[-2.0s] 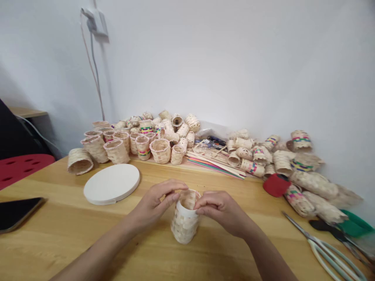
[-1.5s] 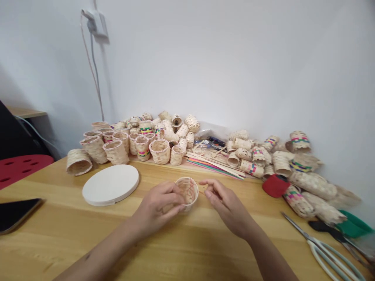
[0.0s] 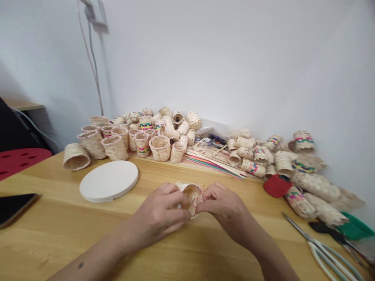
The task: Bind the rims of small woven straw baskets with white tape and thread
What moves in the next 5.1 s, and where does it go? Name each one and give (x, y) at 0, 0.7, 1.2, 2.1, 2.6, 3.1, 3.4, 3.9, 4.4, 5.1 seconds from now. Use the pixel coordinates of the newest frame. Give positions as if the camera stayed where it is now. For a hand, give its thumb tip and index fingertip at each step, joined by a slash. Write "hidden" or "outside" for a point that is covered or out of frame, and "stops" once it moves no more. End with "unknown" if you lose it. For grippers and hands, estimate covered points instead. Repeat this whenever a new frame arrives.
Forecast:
small woven straw basket with white rim: (190, 200) (197, 215) (193, 212) (186, 217) (166, 181) (172, 182) (179, 185) (175, 182) (175, 184) (182, 218)
needle with red thread: (198, 201) (198, 223) (195, 211) (193, 197) (204, 190) (199, 186) (193, 192) (193, 192) (201, 188) (197, 202)
left hand: (188, 215)/(190, 220) (192, 229)/(192, 235) (192, 221)/(190, 226) (188, 202)/(187, 209) (166, 177)/(169, 180) (174, 186)/(177, 187) (182, 194)/(185, 195) (178, 191)/(181, 192) (179, 194)/(183, 195) (185, 205)/(191, 204)
right hand: (203, 205)/(194, 214) (200, 217)/(199, 231) (200, 211)/(195, 218) (192, 205)/(189, 207) (230, 189)/(227, 192) (207, 183)/(207, 182) (186, 201)/(186, 200) (194, 194)/(194, 201) (210, 184)/(209, 172) (198, 201)/(195, 209)

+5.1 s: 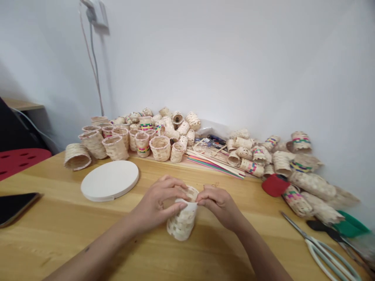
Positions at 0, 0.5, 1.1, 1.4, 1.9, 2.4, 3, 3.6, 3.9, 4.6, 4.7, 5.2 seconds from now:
small woven straw basket with white rim: (183, 215) (183, 199) (184, 200) (184, 200) (180, 180) (178, 180) (182, 187) (199, 210) (189, 231) (191, 235) (190, 235) (188, 236)
needle with red thread: (197, 201) (199, 188) (194, 191) (194, 191) (196, 187) (196, 190) (193, 193) (221, 215) (218, 203) (200, 223) (200, 221) (216, 193)
left hand: (186, 203)/(191, 202) (182, 191)/(185, 193) (183, 193)/(185, 196) (183, 194)/(185, 197) (180, 195)/(190, 194) (182, 193)/(188, 192) (187, 201)/(192, 202) (198, 227)/(200, 233) (188, 222)/(189, 227) (187, 218)/(187, 222) (186, 218)/(186, 222) (186, 225)/(188, 227)
right hand: (198, 199)/(196, 207) (200, 193)/(193, 191) (197, 193)/(191, 192) (198, 194)/(191, 192) (197, 193)/(192, 197) (196, 195)/(191, 192) (197, 194)/(193, 195) (229, 172)/(226, 178) (249, 166)/(250, 176) (199, 215)/(203, 216) (200, 206)/(202, 210) (230, 176)/(230, 182)

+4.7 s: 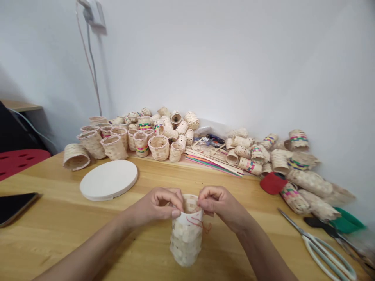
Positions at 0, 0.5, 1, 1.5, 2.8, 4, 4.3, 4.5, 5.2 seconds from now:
small woven straw basket with white rim: (187, 232) (185, 233) (184, 187) (184, 189) (189, 198) (175, 186) (163, 176) (168, 175) (176, 182)
needle with red thread: (197, 219) (214, 191) (206, 186) (195, 192) (192, 202) (183, 204) (184, 200) (185, 198) (186, 191)
left hand: (183, 216)/(183, 220) (183, 222)/(186, 224) (182, 202)/(185, 205) (183, 203)/(184, 209) (188, 214)/(185, 220) (177, 187)/(178, 191) (164, 174)/(166, 177) (168, 178)/(169, 181) (178, 189)/(180, 191)
right hand: (197, 204)/(200, 208) (228, 175)/(228, 181) (210, 187)/(204, 189) (199, 198)/(195, 204) (193, 206)/(191, 218) (182, 229)/(178, 243) unknown

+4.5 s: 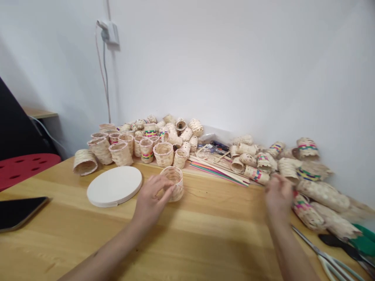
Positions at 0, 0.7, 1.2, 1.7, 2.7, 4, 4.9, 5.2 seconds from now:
small woven straw basket with white rim: (172, 183) (180, 191) (178, 191) (181, 195) (186, 205) (182, 189) stops
needle with red thread: (189, 208) (190, 200) (227, 198) (214, 195) (196, 201) (198, 200) (197, 199) (201, 207)
left hand: (173, 186)/(174, 189) (182, 198)/(184, 200) (180, 195)/(182, 196) (179, 195)/(180, 196) (185, 200)/(187, 203) (181, 201)/(189, 200) unknown

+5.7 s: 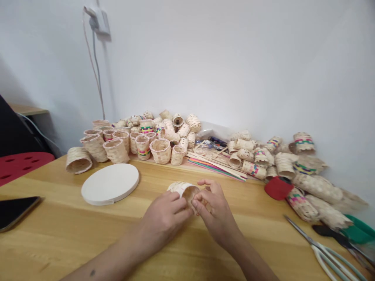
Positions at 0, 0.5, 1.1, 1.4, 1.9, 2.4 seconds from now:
small woven straw basket with white rim: (185, 197) (194, 229) (190, 230) (189, 249) (188, 248) (188, 240)
needle with red thread: (195, 199) (213, 217) (199, 224) (196, 237) (218, 200) (196, 214)
left hand: (192, 214)/(194, 216) (194, 232)/(194, 240) (189, 219)/(188, 225) (186, 223)/(184, 231) (185, 223)/(186, 230) (186, 216)/(188, 220)
right hand: (197, 198)/(196, 206) (232, 173)/(233, 178) (204, 212)/(200, 206) (205, 208)/(204, 216) (238, 184)/(235, 187) (198, 212)/(198, 219)

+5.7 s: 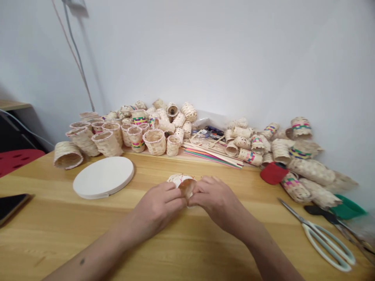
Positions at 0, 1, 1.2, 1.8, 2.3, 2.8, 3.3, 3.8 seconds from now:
small woven straw basket with white rim: (183, 189) (182, 198) (183, 203) (152, 168) (163, 166) (174, 175) (169, 181) (184, 185)
needle with red thread: (189, 195) (184, 189) (184, 194) (189, 186) (193, 180) (183, 189) (210, 170) (194, 189)
left hand: (185, 203)/(186, 209) (181, 192)/(185, 195) (184, 197)/(188, 200) (151, 165)/(154, 168) (166, 176)/(168, 177) (174, 188)/(178, 187) (170, 178)/(172, 183) (178, 194)/(186, 186)
right hand: (194, 198)/(189, 209) (189, 195)/(184, 196) (190, 195)/(184, 199) unknown

